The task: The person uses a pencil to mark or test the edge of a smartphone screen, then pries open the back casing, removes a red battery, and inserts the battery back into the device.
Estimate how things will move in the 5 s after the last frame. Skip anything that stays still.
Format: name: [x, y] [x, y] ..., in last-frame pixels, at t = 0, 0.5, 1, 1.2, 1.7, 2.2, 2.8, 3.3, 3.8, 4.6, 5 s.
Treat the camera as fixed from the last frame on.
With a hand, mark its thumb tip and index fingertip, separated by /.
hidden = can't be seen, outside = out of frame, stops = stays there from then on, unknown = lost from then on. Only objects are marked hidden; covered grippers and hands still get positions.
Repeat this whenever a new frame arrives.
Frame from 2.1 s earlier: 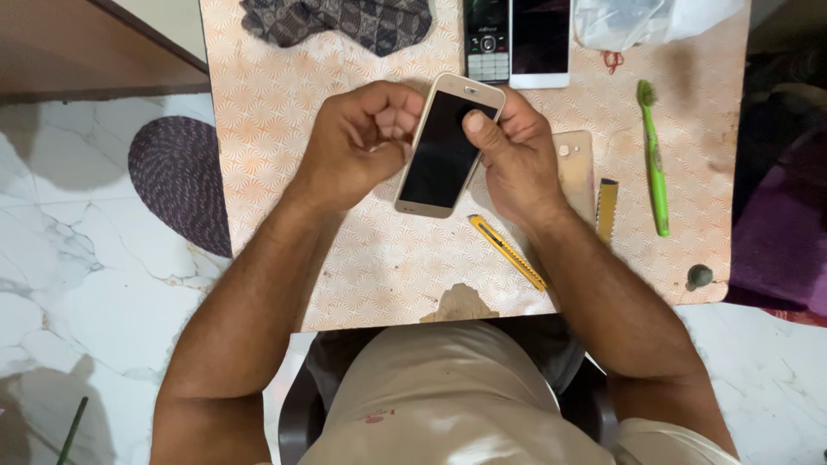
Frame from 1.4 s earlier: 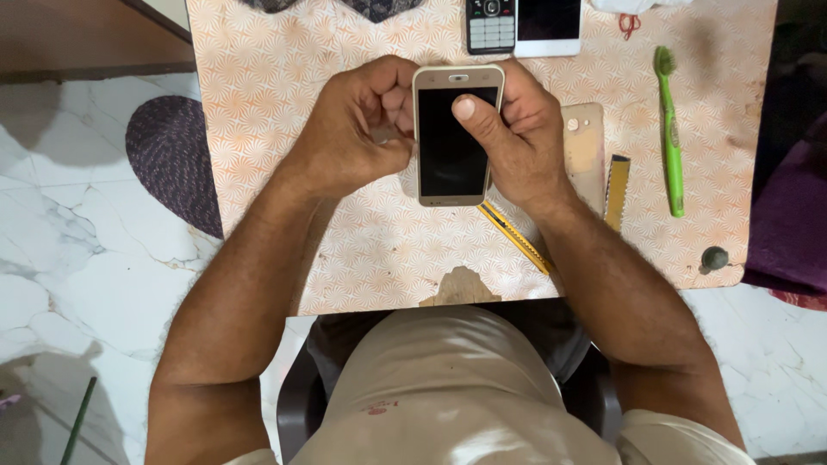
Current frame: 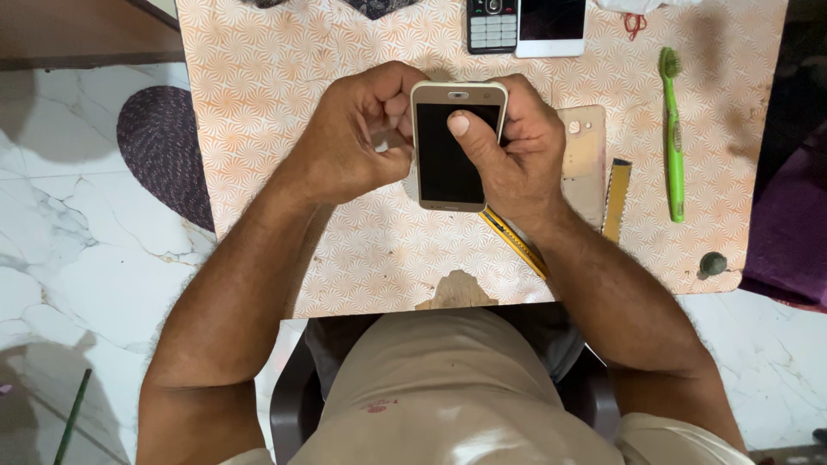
gold smartphone: [455, 146] [451, 145] [453, 140] [456, 138] [454, 143] [449, 151] [451, 153] [457, 148] [406, 122] stops
left hand: [408, 156]/[435, 115] [401, 144]/[428, 109] [406, 142]/[428, 99] [410, 141]/[428, 97] [415, 144]/[423, 91] [405, 129]/[427, 94] [411, 132]/[427, 102] [433, 151]/[441, 122] [400, 86]/[428, 77] [374, 61]/[435, 76] [393, 76]/[428, 93]
right hand: [459, 120]/[466, 111] [437, 144]/[433, 116] [459, 131]/[442, 105] [464, 122]/[447, 97] [461, 122]/[442, 100] [448, 135]/[434, 120] [457, 127]/[448, 117] [468, 115]/[447, 100] [563, 131]/[552, 55] [526, 218]/[536, 201] [504, 240]/[509, 222]

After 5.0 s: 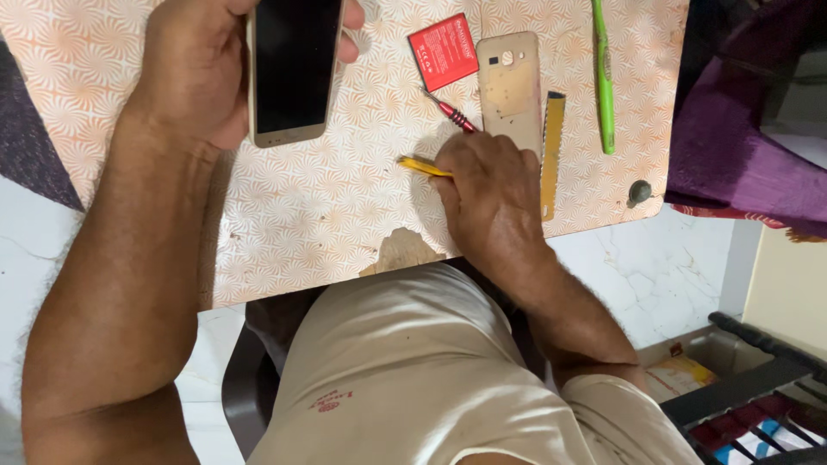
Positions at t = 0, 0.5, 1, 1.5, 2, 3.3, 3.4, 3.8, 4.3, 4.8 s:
gold smartphone: [295, 54] [308, 51] [290, 46] [291, 52] [286, 52] [305, 67] [306, 67] [311, 70] [301, 61] [299, 57]
slim yellow utility knife: [439, 172] [412, 180] [396, 164] stops
wide yellow cutter with serrated edge: [552, 156] [552, 156] [552, 156] [567, 150] [523, 83] [411, 35] [413, 34] [419, 28] [571, 12] [547, 84]
left hand: outside/[319, 6] outside outside outside [287, 78]/outside [310, 103]/outside [316, 102]/outside [318, 100]/outside [310, 19]/outside outside
right hand: [437, 184]/[440, 163] [407, 189]/[413, 169] [517, 152]/[539, 116] [565, 166]/[591, 122] [499, 79]/[496, 52] [365, 30]/[363, 12] [366, 31]/[364, 13] [370, 26]/[365, 9] [496, 42]/outside [538, 87]/[572, 45]

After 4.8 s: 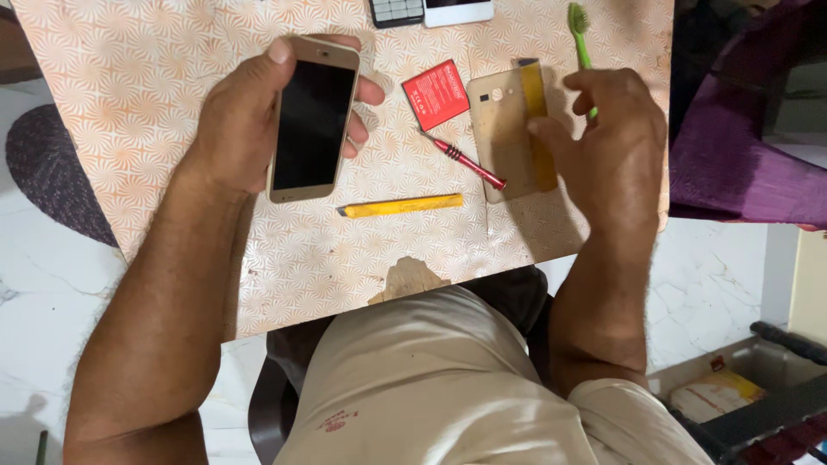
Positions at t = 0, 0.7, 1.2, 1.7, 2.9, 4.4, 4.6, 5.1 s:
gold smartphone: [311, 120] [307, 124] [310, 122] [309, 134] [299, 157] [301, 166] stops
slim yellow utility knife: [402, 205] [402, 205] [410, 210] [455, 155] [438, 105] [440, 132] [434, 141] [430, 150]
wide yellow cutter with serrated edge: [538, 125] [509, 123] stops
red precision screwdriver: [464, 160] [471, 143] [446, 142] hidden hidden hidden hidden hidden
left hand: [276, 42]/[353, 51] [250, 30]/[348, 59] [262, 24]/[349, 51] [292, 79]/[359, 58] [309, 151]/[365, 120] [318, 152]/[366, 140] stops
right hand: [530, 127]/[558, 89] [484, 153]/[481, 121] [420, 220]/[412, 191] [417, 166]/[413, 143] [436, 99]/[410, 35] [384, 117]/[373, 101] [380, 126]/[371, 105] [379, 130]/[369, 112]

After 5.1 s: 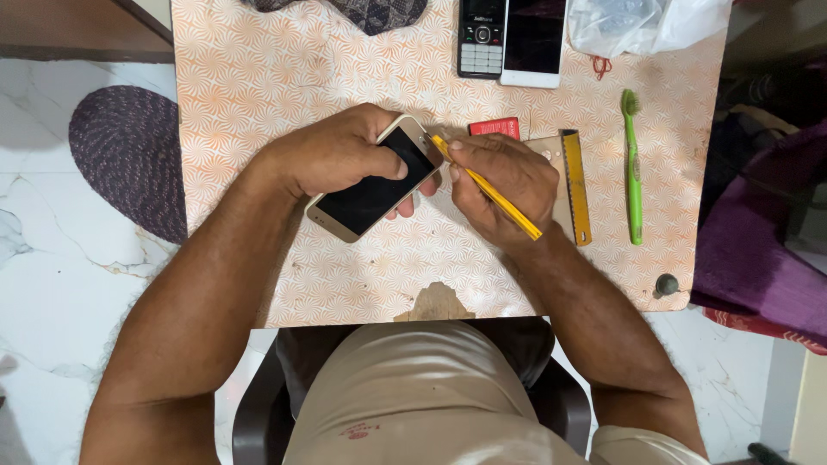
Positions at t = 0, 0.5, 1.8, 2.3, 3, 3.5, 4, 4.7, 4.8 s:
gold smartphone: [375, 180] [374, 177] [384, 147] [392, 151] [403, 154] [403, 152] [402, 153] [411, 166] [414, 174]
slim yellow utility knife: [487, 187] [492, 189] [505, 172] [495, 175] [486, 182] [496, 178] [502, 174] [514, 175] [512, 177]
left hand: [395, 172]/[430, 170] [396, 171]/[430, 169] [389, 121]/[413, 94] [403, 121]/[417, 99] [404, 123]/[419, 95] [408, 122]/[424, 95] [407, 121]/[424, 100] [415, 143]/[435, 119] [424, 141]/[437, 122]
right hand: [456, 162]/[457, 147] [457, 161]/[462, 148] [471, 149]/[479, 133] [463, 152]/[470, 137] [460, 149]/[468, 139] [465, 149]/[477, 138] [470, 150]/[478, 137] [477, 147]/[492, 134] [478, 149]/[492, 137]

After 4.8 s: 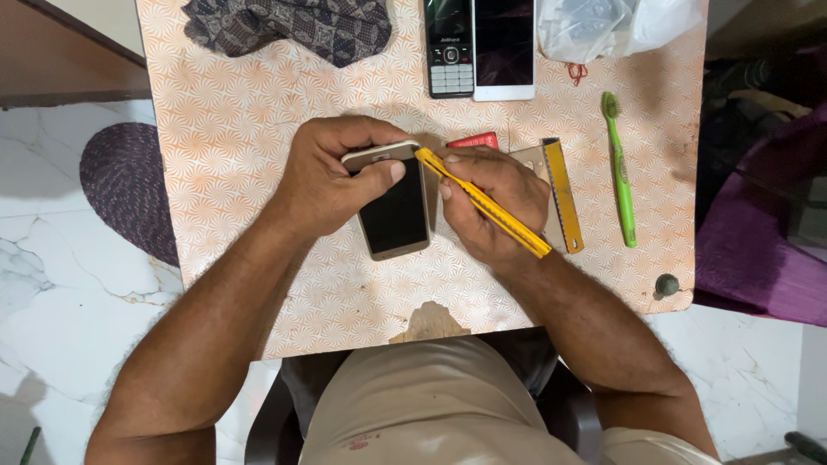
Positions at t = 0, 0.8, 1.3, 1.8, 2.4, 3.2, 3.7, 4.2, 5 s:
gold smartphone: [389, 201] [433, 179] [393, 163] [393, 167] [381, 216] [392, 212] stops
slim yellow utility knife: [482, 201] [547, 150] [540, 149] [551, 157] [492, 211] [463, 213] [448, 217] stops
left hand: [396, 169]/[408, 150] [419, 217]/[431, 178] [370, 157]/[390, 143] [322, 139]/[345, 124] [381, 203]/[397, 176] [393, 190]/[405, 180] [391, 188]/[412, 163] [394, 194]/[397, 180] [390, 193]/[395, 177]
right hand: [446, 176]/[457, 163] [481, 138]/[516, 123] [475, 145]/[508, 126] [483, 145]/[527, 139] [466, 197]/[451, 175] [434, 193]/[438, 182] [421, 197]/[425, 184] stops

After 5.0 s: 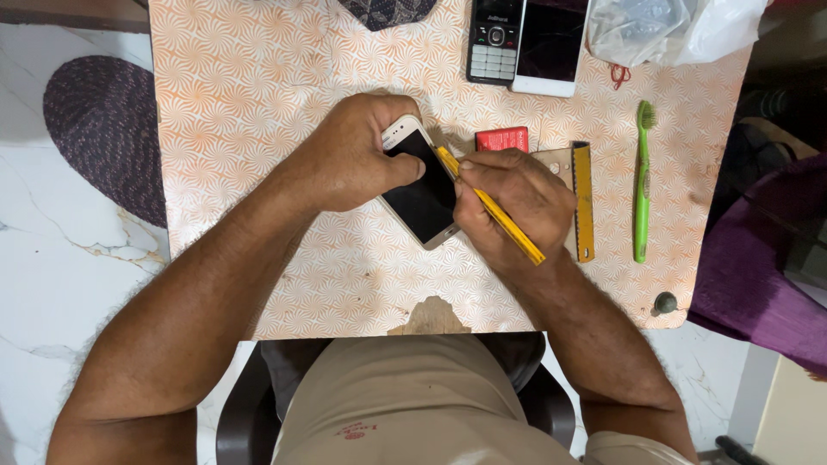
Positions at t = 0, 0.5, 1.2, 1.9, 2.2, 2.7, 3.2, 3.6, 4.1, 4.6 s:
gold smartphone: [420, 185] [422, 186] [429, 194] [429, 197] [430, 199] [431, 200] [433, 200] [423, 200] [418, 186] [443, 156]
slim yellow utility knife: [490, 204] [503, 196] [489, 195] [485, 197] [489, 194] [501, 186] [514, 184] [481, 165] [446, 129] [446, 129]
left hand: [418, 170]/[424, 154] [420, 172]/[421, 160] [429, 180]/[451, 151] [427, 183]/[442, 161] [423, 186]/[453, 150] [429, 188]/[439, 164] [430, 189]/[451, 158] [424, 186]/[439, 163] [404, 171]/[418, 154] [412, 150]/[431, 111]
right hand: [458, 180]/[469, 169] [468, 173]/[480, 165] [461, 168]/[471, 159] [457, 173]/[468, 161] [459, 169]/[470, 160] [459, 166]/[476, 155] [479, 160]/[488, 153] [459, 157]/[457, 135] [440, 189]/[443, 139] [466, 157]/[460, 124]

